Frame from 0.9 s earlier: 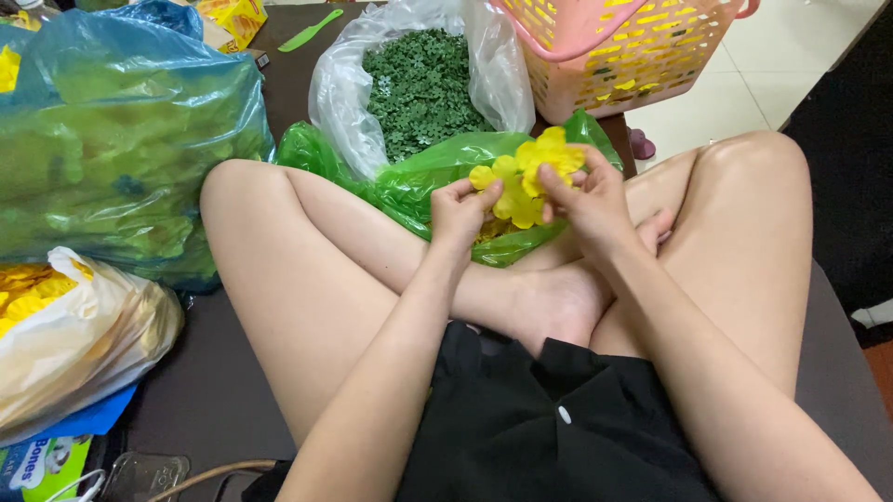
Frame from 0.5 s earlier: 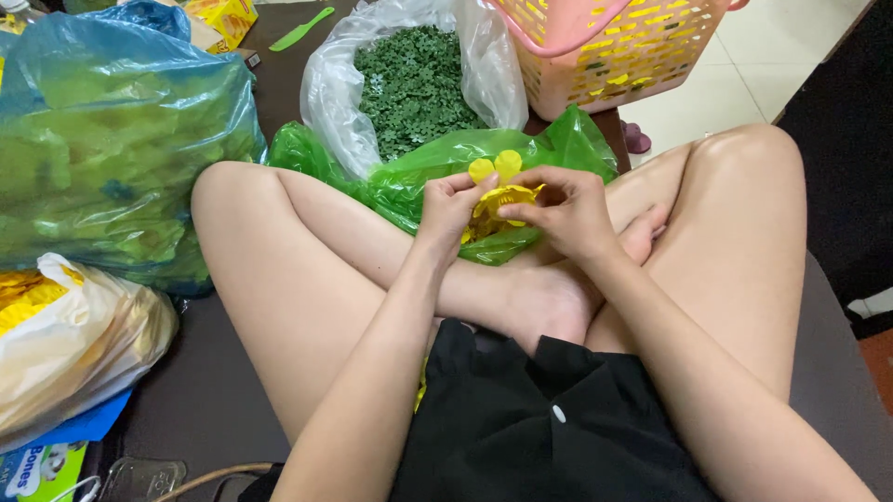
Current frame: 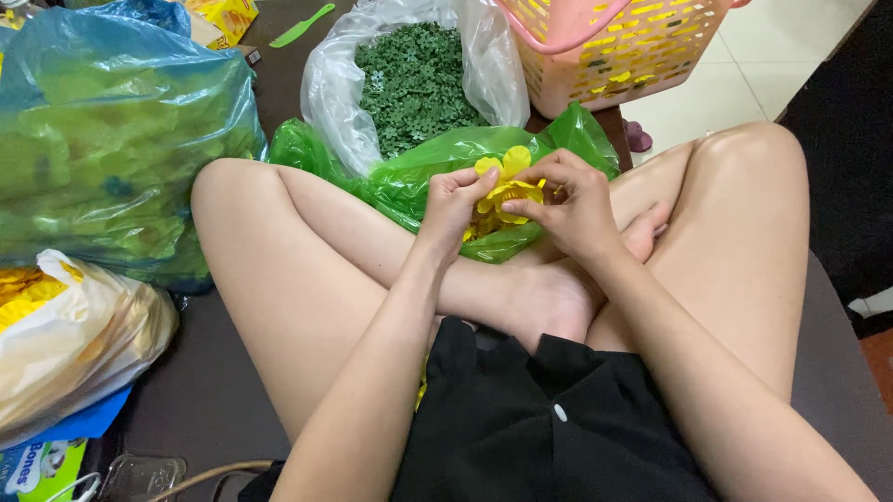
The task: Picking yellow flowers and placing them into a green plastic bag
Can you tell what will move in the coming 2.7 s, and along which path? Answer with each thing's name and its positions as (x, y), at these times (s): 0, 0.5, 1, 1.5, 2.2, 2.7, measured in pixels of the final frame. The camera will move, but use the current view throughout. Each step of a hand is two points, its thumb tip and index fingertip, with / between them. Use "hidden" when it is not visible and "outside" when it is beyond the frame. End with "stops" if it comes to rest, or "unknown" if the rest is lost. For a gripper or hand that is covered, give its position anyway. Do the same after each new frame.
left hand: (492, 171)/(500, 183) (503, 183)/(512, 177) (503, 184)/(513, 183) (499, 187)/(503, 177) (496, 172)/(505, 180) (489, 177)/(485, 164)
right hand: (506, 207)/(520, 181) (510, 203)/(522, 180) (513, 199)/(519, 178) (515, 191)/(523, 178) (521, 185)/(537, 157) (525, 187)/(541, 154)

